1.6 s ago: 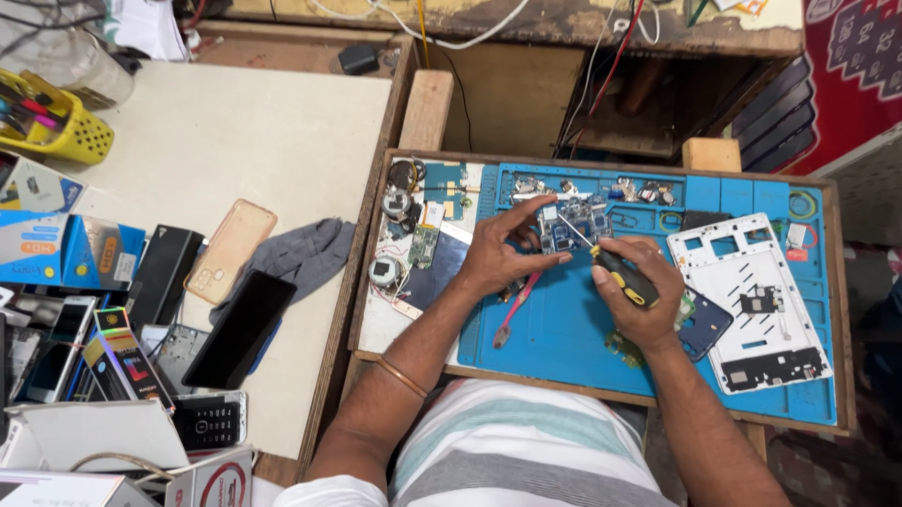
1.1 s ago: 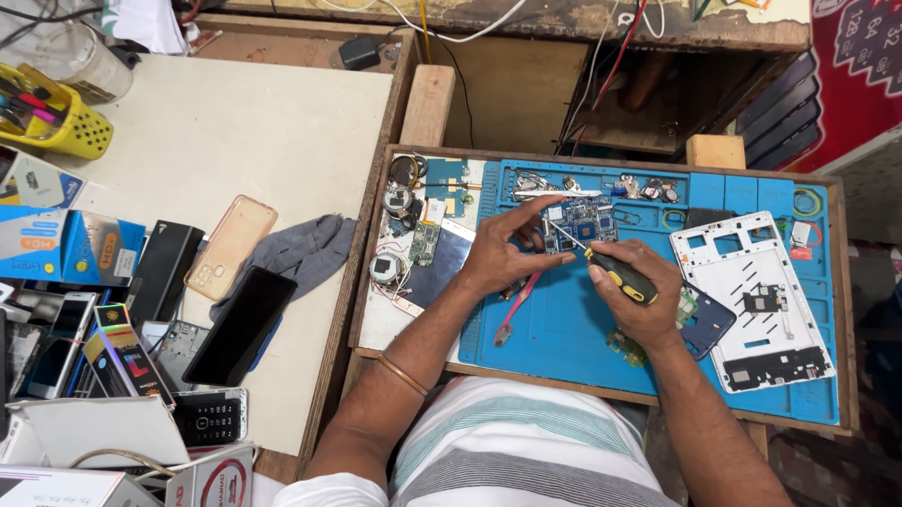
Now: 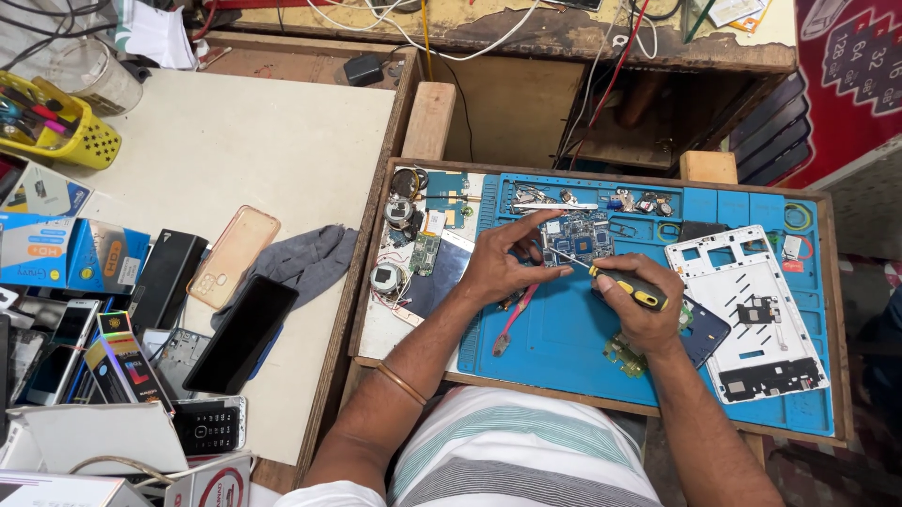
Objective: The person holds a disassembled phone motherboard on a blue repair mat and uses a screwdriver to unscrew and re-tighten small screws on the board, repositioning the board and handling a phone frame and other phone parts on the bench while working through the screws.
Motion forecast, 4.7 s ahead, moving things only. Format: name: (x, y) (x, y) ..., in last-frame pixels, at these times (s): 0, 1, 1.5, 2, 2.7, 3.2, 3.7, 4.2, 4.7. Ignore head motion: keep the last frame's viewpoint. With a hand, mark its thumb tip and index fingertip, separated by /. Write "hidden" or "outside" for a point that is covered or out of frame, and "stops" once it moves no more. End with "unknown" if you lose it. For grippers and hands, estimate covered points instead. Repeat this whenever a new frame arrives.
blue motherboard: (575, 238) (575, 238) (571, 239) (573, 239) (570, 238) (556, 230) (564, 234) (576, 243) (582, 263)
yellow and black screwdriver: (615, 280) (615, 278) (611, 279) (616, 272) (607, 278) (639, 261) (656, 248) (631, 260) (629, 288)
left hand: (566, 276)/(561, 211) (565, 275)/(561, 211) (568, 279)/(557, 215) (568, 279)/(557, 214) (564, 277)/(554, 213) (558, 261)/(542, 201) (560, 269)/(545, 204) (566, 278)/(560, 212) (553, 246)/(568, 226)
right hand: (603, 280)/(597, 264) (605, 278)/(598, 263) (600, 280)/(594, 264) (603, 273)/(602, 253) (594, 283)/(591, 263) (625, 261)/(626, 243) (645, 244)/(647, 227) (607, 258)/(609, 240) (605, 284)/(607, 268)

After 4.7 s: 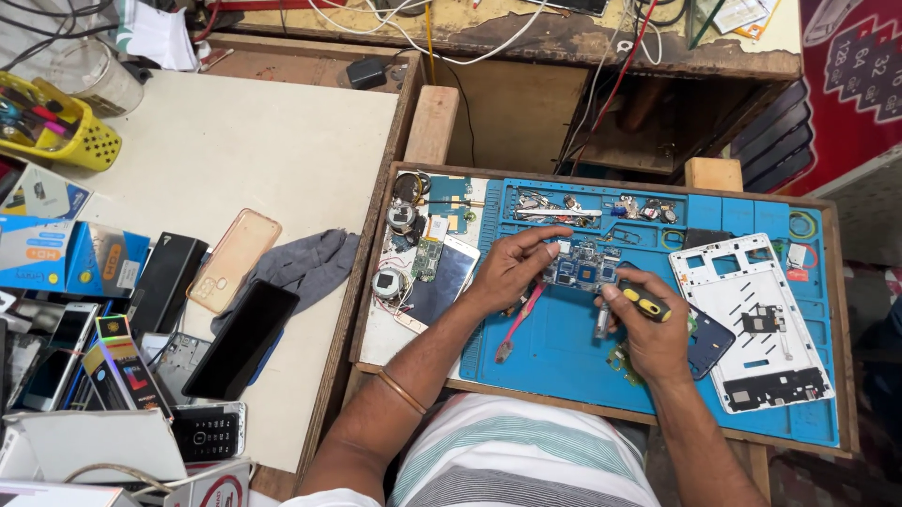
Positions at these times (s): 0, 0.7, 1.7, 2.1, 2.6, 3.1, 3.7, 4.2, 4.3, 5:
blue motherboard: (585, 269) (586, 270) (590, 271) (596, 266) (605, 261) (604, 263) (603, 263) (600, 269) stops
yellow and black screwdriver: (631, 294) (635, 298) (644, 296) (652, 293) stops
left hand: (556, 251)/(571, 232) (554, 249)/(567, 233) (557, 253)/(568, 240) (556, 248)/(567, 232) (574, 301)/(575, 232) (575, 297)/(572, 235) (575, 297)/(571, 237) (573, 303)/(563, 248) stops
right hand: (607, 290)/(609, 274) (612, 292)/(617, 275) (618, 289)/(623, 273) (625, 287)/(629, 271) (640, 283)/(641, 267) (637, 284)/(637, 268) stops

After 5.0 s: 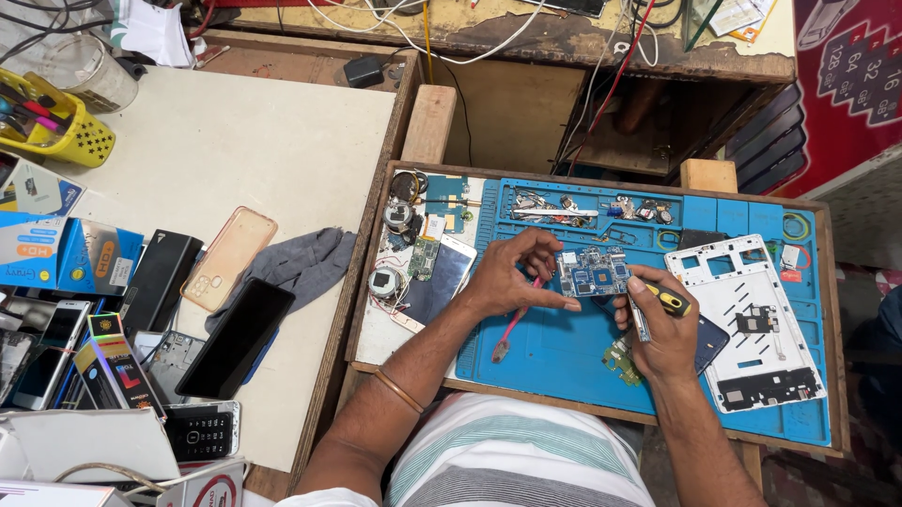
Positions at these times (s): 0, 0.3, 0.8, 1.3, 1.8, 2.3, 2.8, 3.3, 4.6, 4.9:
left hand: (570, 310)/(558, 252) (568, 309)/(559, 251) (572, 301)/(569, 235) (574, 306)/(570, 229) (572, 293)/(564, 227) (571, 293)/(564, 229) (570, 294)/(563, 230) (571, 296)/(565, 224) (571, 293)/(566, 228) (570, 291)/(559, 227)

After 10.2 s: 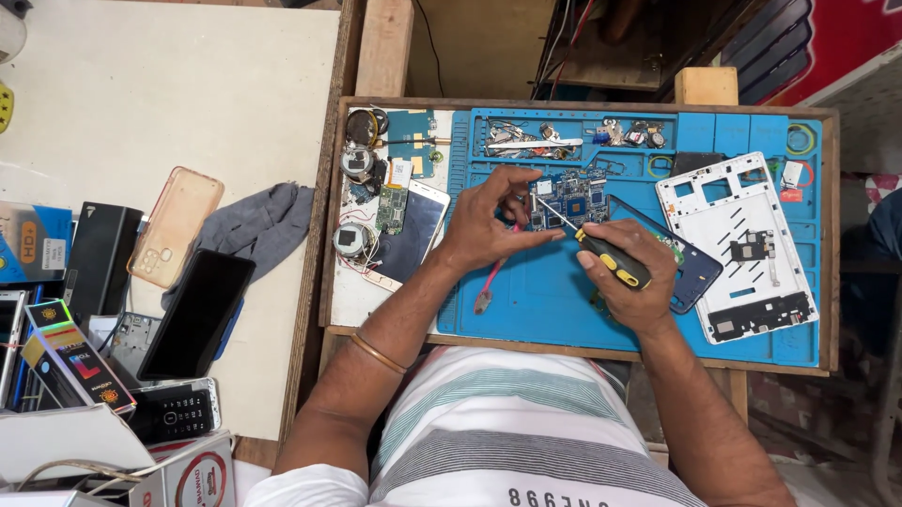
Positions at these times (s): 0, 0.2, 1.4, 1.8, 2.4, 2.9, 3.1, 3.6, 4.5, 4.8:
yellow and black screwdriver: (598, 249) (596, 248) (610, 248) (645, 230) (636, 220) (639, 220) (636, 223) (631, 225) (621, 227) (623, 225)
left hand: (555, 240)/(535, 178) (554, 242)/(535, 179) (542, 232)/(522, 170) (541, 228)/(519, 165) (534, 211)/(531, 162) (518, 191)/(525, 173) (516, 192)/(523, 174) (514, 191)/(519, 169) (509, 186)/(511, 154) (510, 180)/(515, 155)
right hand: (582, 255)/(590, 227) (582, 255)/(588, 229) (598, 250)/(604, 228) (634, 225)/(637, 206) (615, 223)/(628, 200) (619, 220)/(634, 198) (617, 222)/(631, 201) (610, 227)/(624, 205) (600, 232)/(613, 209) (601, 231)/(609, 206)

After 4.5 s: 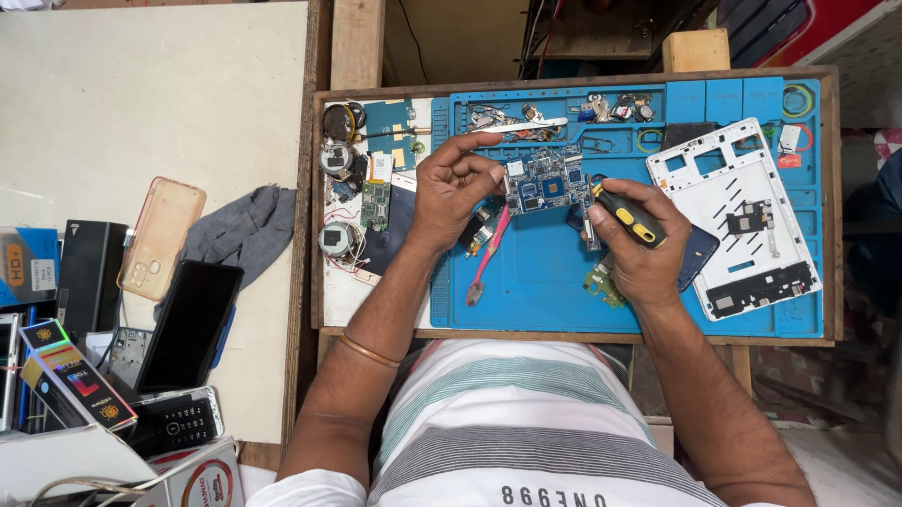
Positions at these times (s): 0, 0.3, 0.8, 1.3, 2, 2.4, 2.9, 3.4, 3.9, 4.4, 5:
blue motherboard: (545, 182) (547, 177) (557, 167) (556, 169) (557, 169) (558, 167) (556, 169) stops
left hand: (497, 171)/(497, 138) (498, 165)/(502, 139) (525, 207)/(517, 137) (530, 208)/(520, 137) (528, 208)/(519, 137) (531, 209)/(521, 136) (528, 209)/(519, 137) (529, 212)/(518, 134) stops

